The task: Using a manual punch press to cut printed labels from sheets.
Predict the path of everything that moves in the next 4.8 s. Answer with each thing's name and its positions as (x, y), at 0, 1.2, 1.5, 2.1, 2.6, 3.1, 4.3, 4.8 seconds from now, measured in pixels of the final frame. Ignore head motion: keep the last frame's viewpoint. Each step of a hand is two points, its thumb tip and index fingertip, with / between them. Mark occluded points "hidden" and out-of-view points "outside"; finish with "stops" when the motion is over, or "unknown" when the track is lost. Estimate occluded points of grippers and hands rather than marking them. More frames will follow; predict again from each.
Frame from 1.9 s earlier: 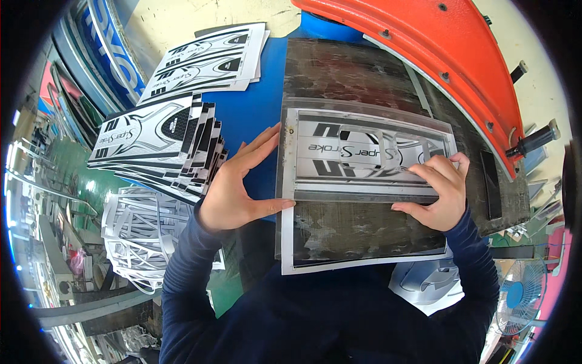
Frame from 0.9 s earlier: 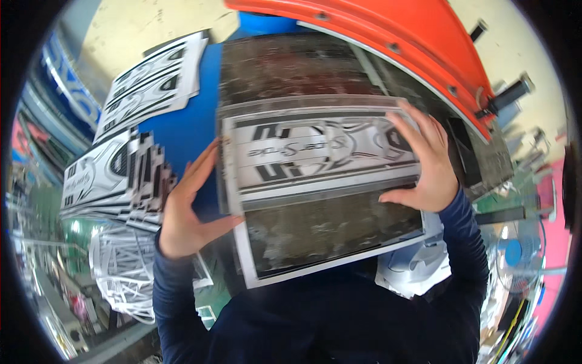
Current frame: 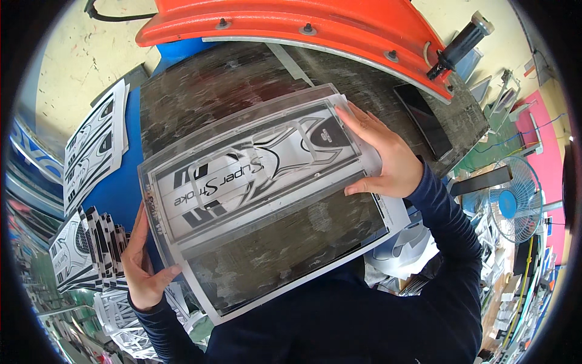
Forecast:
clear acrylic cutting die: (253, 171) (250, 173) (248, 175) (226, 180) (226, 185) stops
orange press swing head: (305, 18) (305, 18) (305, 18) (305, 18) (305, 18) outside (231, 119) (204, 158)
right hand: (347, 196)/(341, 107) (347, 196)/(340, 108) (349, 196)/(340, 112) (354, 192)/(348, 108) (436, 85)/(450, 57) (460, 27)/(460, 29) (471, 43)/(519, 33) (459, 66)/(512, 55)

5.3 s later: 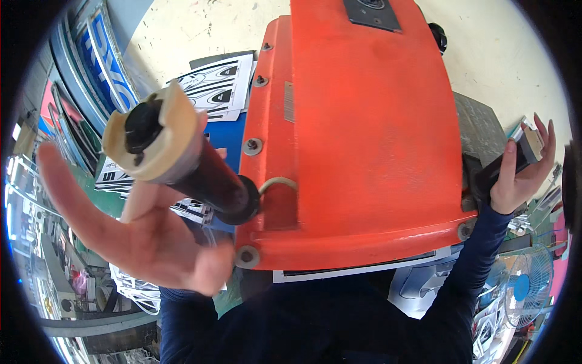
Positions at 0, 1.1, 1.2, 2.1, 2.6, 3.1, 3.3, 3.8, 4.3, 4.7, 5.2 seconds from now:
clear acrylic cutting die: (348, 170) (348, 170) (348, 170) (345, 170) (340, 159) (472, 127) (479, 130) (483, 134) (473, 108) (461, 116) (481, 115)
orange press swing head: (368, 136) (421, 72) (422, 71) (417, 67) stops
printed sheet with cut-out window: (364, 270) (364, 270) (364, 270) (364, 270) (364, 270) (364, 270) (364, 270) (364, 270) (364, 270) (364, 270) (346, 211)
black-and-white SuperStroke label: (355, 172) (355, 172) (355, 172) (355, 172) (355, 172) (355, 172) (355, 172) (373, 165) (195, 87) (140, 154) (155, 152)
left hand: (210, 189)/(76, 127) (285, 217)/(252, 141) (285, 216)/(252, 141) (285, 221)/(252, 141) (287, 222)/(250, 140) (357, 194)/(369, 159) (361, 203)/(368, 155) (358, 171)/(357, 164) (161, 107)/(155, 80) (116, 179)/(119, 159) (285, 226)/(288, 192)
right hand: (513, 136)/(547, 124) (532, 126)/(526, 131) (531, 122)/(526, 129) (379, 220)/(390, 175) (397, 200)/(403, 165) (477, 186)/(451, 152) (483, 185)/(455, 152) (486, 185)/(455, 153) (489, 187)/(460, 152) (493, 184)/(465, 153) (501, 195)/(483, 159)

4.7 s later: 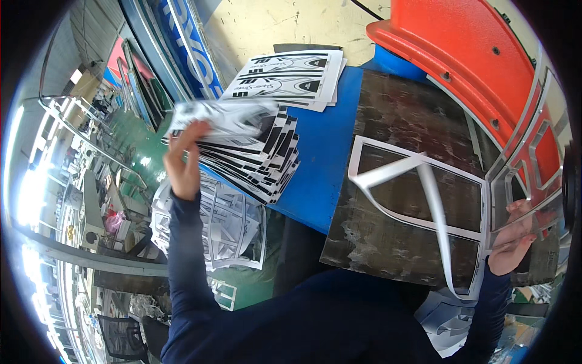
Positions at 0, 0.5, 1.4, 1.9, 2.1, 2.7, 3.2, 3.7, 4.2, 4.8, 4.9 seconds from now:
clear acrylic cutting die: (527, 164) (543, 167) (534, 207) (542, 204) (541, 198) (549, 203) (555, 187) (451, 177) (416, 198) stops
printed two-label sheet: (284, 78) (284, 78) (284, 78) (302, 75) (293, 74) (448, 130) (428, 180) (425, 179) stops
left hand: (189, 138)/(197, 120) (347, 225)/(360, 194) (154, 119)/(155, 109) (297, 103)/(303, 84) (269, 92)/(274, 80) (374, 156)/(413, 143) (415, 246)/(444, 216) (342, 205)/(359, 168) (333, 239)/(346, 163) unknown
right hand: (537, 241)/(522, 202) (540, 255)/(535, 213) (537, 276)/(535, 232) (535, 278)/(531, 236) (532, 279)/(527, 237) (535, 277)/(529, 232) (531, 269)/(530, 233) (465, 257)/(496, 223) (431, 260)/(458, 229) (430, 261)/(456, 227) (440, 266)/(466, 222)

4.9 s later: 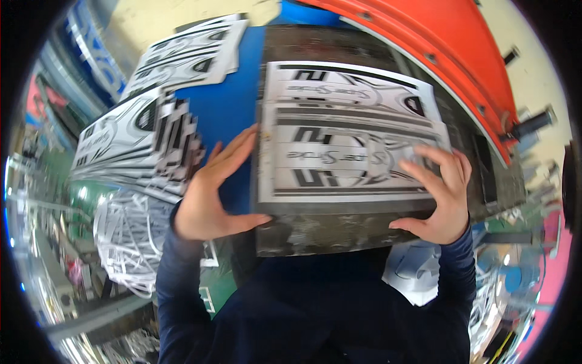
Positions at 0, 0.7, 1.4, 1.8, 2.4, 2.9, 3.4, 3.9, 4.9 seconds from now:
clear acrylic cutting die: (350, 159) (365, 165) (366, 163) (365, 164) (363, 164) (356, 162) (350, 157) (355, 159) (355, 159)
orange press swing head: (436, 41) (436, 41) (436, 41) (436, 41) (436, 41) (436, 41) (436, 41) (421, 22) (429, 57)
left hand: (256, 221)/(253, 136) (246, 223)/(235, 139) (245, 221)/(236, 139) (242, 221)/(233, 140) (240, 225)/(232, 142) (247, 226)/(246, 140) (255, 224)/(254, 139) (237, 190)/(234, 129) (432, 243)/(548, 180)
right hand: (400, 220)/(419, 167) (420, 217)/(445, 149) (419, 217)/(444, 149) (419, 218)/(444, 149) (420, 218)/(443, 151) (426, 217)/(444, 154) (429, 216)/(444, 152) (536, 111)/(532, 105) (518, 186)/(531, 131)

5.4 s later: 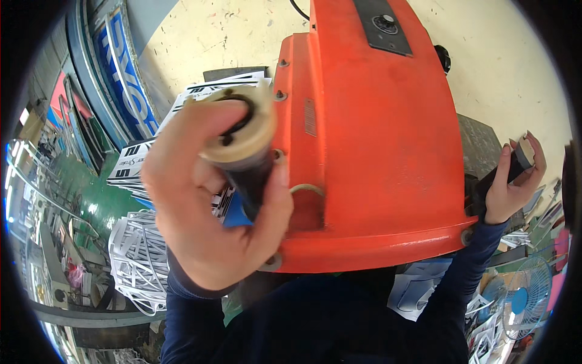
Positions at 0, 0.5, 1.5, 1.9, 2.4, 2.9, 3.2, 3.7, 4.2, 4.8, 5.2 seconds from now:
clear acrylic cutting die: (355, 199) (355, 199) (355, 199) (355, 199) (355, 199) (355, 199) (355, 194) (427, 139) (486, 165) (483, 165) (468, 152)
orange press swing head: (377, 146) (365, 148) (411, 133) (412, 96) (419, 77) (421, 93) stops
black-and-white SuperStroke label: (359, 204) (359, 204) (359, 204) (359, 204) (359, 204) (359, 204) (359, 204) (359, 204) (363, 202) (328, 137) (58, 120)
left hand: (281, 174)/(225, 96) (246, 176)/(179, 135) (297, 242)/(273, 162) (292, 246)/(276, 173) (288, 246)/(278, 173) (286, 242)/(280, 169) (279, 238)/(281, 167) (319, 214)/(325, 191) (360, 236)/(368, 191) (319, 161)/(313, 144) (86, 166)/(76, 149)
right hand: (509, 147)/(530, 136) (498, 156)/(521, 148) (521, 131)/(547, 135) (536, 162)/(517, 146) (521, 123)/(519, 130) (417, 219)/(431, 176) (383, 244)/(397, 207) (432, 231)/(435, 192) (477, 220)/(458, 188) (478, 224)/(459, 190) (487, 223)/(464, 188)

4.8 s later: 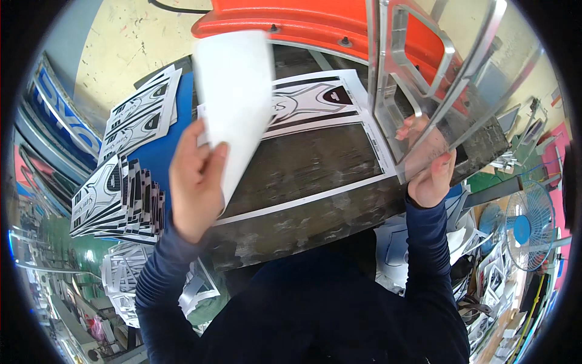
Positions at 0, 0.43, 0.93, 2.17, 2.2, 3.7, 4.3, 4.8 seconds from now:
clear acrylic cutting die: (436, 86) (413, 75) (407, 61) (278, 149) (278, 149) (292, 155) stops
black-and-white SuperStroke label: (235, 109) hidden (92, 200) stops
left hand: (219, 144)/(209, 126) (43, 237)/(32, 228) (213, 204)/(202, 165) (221, 220)/(191, 155) (224, 223)/(192, 156) (205, 230)/(189, 164) (211, 229)/(186, 166) (210, 229)/(187, 167)
right hand: (448, 166)/(414, 124) (462, 159)/(422, 119) (450, 159)/(426, 117) (336, 191)/(338, 148) (334, 191)/(338, 149) (371, 186)/(371, 112) stops

